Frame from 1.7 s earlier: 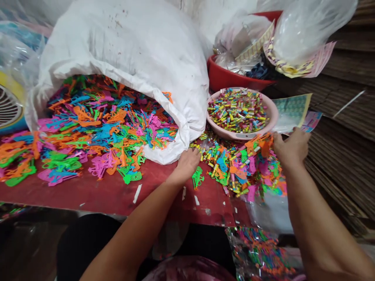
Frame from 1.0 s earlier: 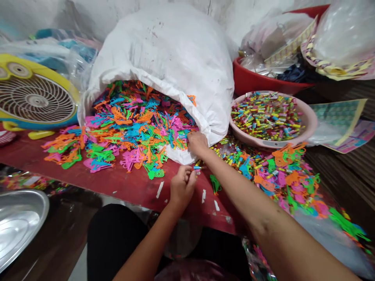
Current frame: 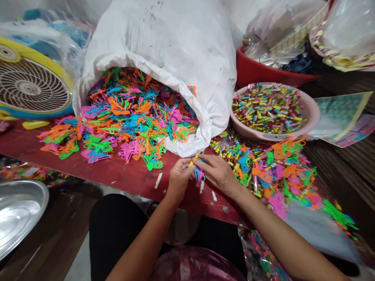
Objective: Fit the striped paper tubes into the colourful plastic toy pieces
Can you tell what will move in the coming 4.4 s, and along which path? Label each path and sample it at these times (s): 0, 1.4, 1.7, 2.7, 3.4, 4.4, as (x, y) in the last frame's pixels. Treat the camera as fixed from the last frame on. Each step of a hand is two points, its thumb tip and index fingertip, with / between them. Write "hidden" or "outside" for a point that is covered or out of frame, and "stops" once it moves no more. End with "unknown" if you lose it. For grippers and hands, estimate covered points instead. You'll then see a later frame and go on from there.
blue and pink plastic toy pieces: (199, 173) (206, 161) (205, 164) (202, 165) (308, 127) (296, 131)
striped paper tube: (192, 162) (193, 162) (193, 168) (192, 172) (287, 135) hidden
left hand: (196, 164)/(193, 161) (197, 168)/(194, 160) (199, 170)/(195, 166) (197, 172)/(196, 168) (199, 163)/(197, 160) (183, 159)/(182, 157)
right hand: (204, 170)/(194, 161) (203, 166)/(204, 170) (203, 170)/(203, 176) (202, 171)/(203, 178) (304, 131)/(307, 133) (185, 136)/(182, 130)

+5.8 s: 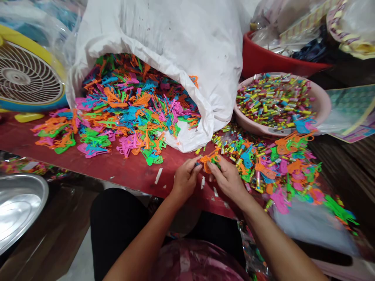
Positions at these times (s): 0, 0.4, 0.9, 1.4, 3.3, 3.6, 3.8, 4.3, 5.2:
orange and green plastic toy pieces: (209, 159) (211, 161) (218, 164) (308, 140) hidden hidden hidden hidden hidden
striped paper tube: (197, 163) (201, 164) (205, 166) hidden hidden hidden hidden hidden hidden
green and orange plastic toy pieces: hidden hidden hidden hidden hidden (201, 160) (205, 163) (208, 166) (217, 167)
left hand: (201, 165)/(205, 159) (205, 168)/(209, 166) (205, 167)/(206, 166) (200, 158)/(196, 154) unknown
right hand: (210, 164)/(211, 171) (212, 168)/(215, 175) (221, 164)/(220, 171) unknown

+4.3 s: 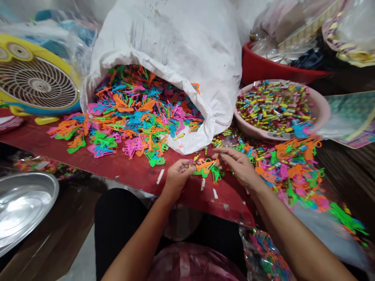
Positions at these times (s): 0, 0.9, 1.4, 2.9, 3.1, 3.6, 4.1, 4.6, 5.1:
green and orange plastic toy pieces: (207, 168) (215, 168) (215, 170) (297, 143) (294, 143) (287, 143) stops
pink and green plastic toy pieces: hidden hidden hidden hidden hidden hidden (177, 132) (195, 160) (204, 156)
yellow striped paper tube: hidden hidden hidden (198, 159) (192, 159) (184, 162) (179, 160) (183, 160) (190, 164)
left hand: (197, 167)/(193, 163) (205, 170)/(205, 165) (205, 171)/(205, 170) (196, 161)/(194, 159) (191, 162)/(193, 160) (188, 162)/(190, 161) (182, 157)/(180, 152) (191, 161)/(189, 162) (195, 167)/(194, 163)
right hand: (221, 154)/(215, 150) (216, 165)/(215, 165) (215, 169)/(217, 174) (302, 128)/(313, 133) (277, 125)/(284, 112) (179, 128)/(179, 124) (180, 135)/(186, 134) (194, 165)/(196, 169) (207, 163)/(208, 176)

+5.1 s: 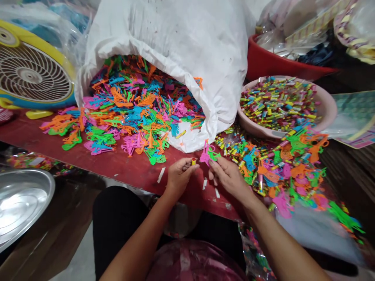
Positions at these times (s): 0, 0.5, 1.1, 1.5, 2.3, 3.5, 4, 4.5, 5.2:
pink and green plastic toy pieces: (208, 155) (205, 156) (202, 156) (203, 157) (223, 145) (206, 159) (284, 135) (319, 130) (319, 130)
yellow striped paper tube: (193, 163) (194, 164) (195, 166) (195, 165) (197, 161) (196, 166) (262, 146) hidden hidden
left hand: (198, 166)/(196, 162) (197, 166)/(200, 161) (198, 167)/(199, 171) (198, 167)/(201, 165) (198, 167)/(201, 162) (200, 168)/(201, 166) (203, 160)/(205, 155) (205, 147)/(206, 146) (187, 164)/(187, 164)
right hand: (211, 162)/(211, 176) (206, 165)/(207, 176) (204, 164)/(205, 177) (205, 166)/(206, 175) (221, 154)/(217, 165) (207, 169)/(207, 180) (277, 145)/(275, 155) (344, 139)/(363, 130) (182, 134)/(179, 135)

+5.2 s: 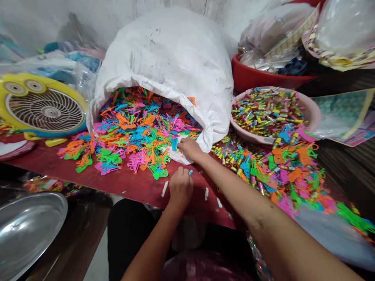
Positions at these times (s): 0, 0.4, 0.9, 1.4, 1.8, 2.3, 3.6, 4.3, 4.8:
blue plastic toy pieces: hidden hidden (172, 145) (189, 172) (200, 177) (204, 170) (203, 173) (254, 155) (286, 134)
blue-tipped striped paper tube: (190, 173) (186, 172) (172, 168) (182, 172) (189, 174) (194, 173) (197, 177) (241, 159) (277, 146)
blue and green plastic toy pieces: (175, 144) (175, 144) (123, 211) stops
left hand: (188, 176)/(188, 177) (186, 174)/(186, 168) (176, 170)/(173, 168) (188, 171)/(183, 169) (192, 175)/(190, 173) (201, 176)/(202, 172) (200, 178)/(202, 178) (204, 169)/(207, 166) (203, 165)/(202, 164)
right hand: (182, 148)/(179, 149) (179, 147)/(174, 144) (181, 146)/(180, 146) (191, 176)/(192, 172) (205, 173)/(203, 172) (204, 176)/(205, 169) (205, 181)/(206, 186) (250, 157)/(251, 161) (287, 131)/(293, 125)

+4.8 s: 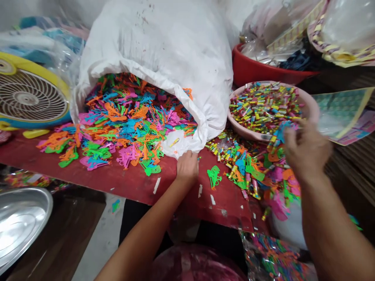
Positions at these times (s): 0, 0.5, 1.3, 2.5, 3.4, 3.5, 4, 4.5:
blue plastic toy pieces: (285, 130) (277, 143) stops
blue and pink plastic toy pieces: hidden hidden (171, 119) (202, 168) (209, 173) (209, 173) (224, 169) hidden
striped paper tube: hidden (183, 172) (178, 169) (187, 171) (199, 177) (199, 178) (210, 174) hidden
left hand: (196, 161)/(196, 160) (187, 173)/(188, 170) (185, 170)/(183, 169) (194, 173)/(195, 175) (202, 181)/(207, 181) (203, 182)/(207, 181) (204, 178)/(207, 173) (216, 153)/(214, 151)
right hand: (284, 128)/(291, 121) (175, 134)/(172, 132) (170, 134)/(165, 124) (199, 172)/(198, 174) (208, 178)/(211, 185) (207, 177)/(210, 184) (223, 168)/(225, 175) unknown

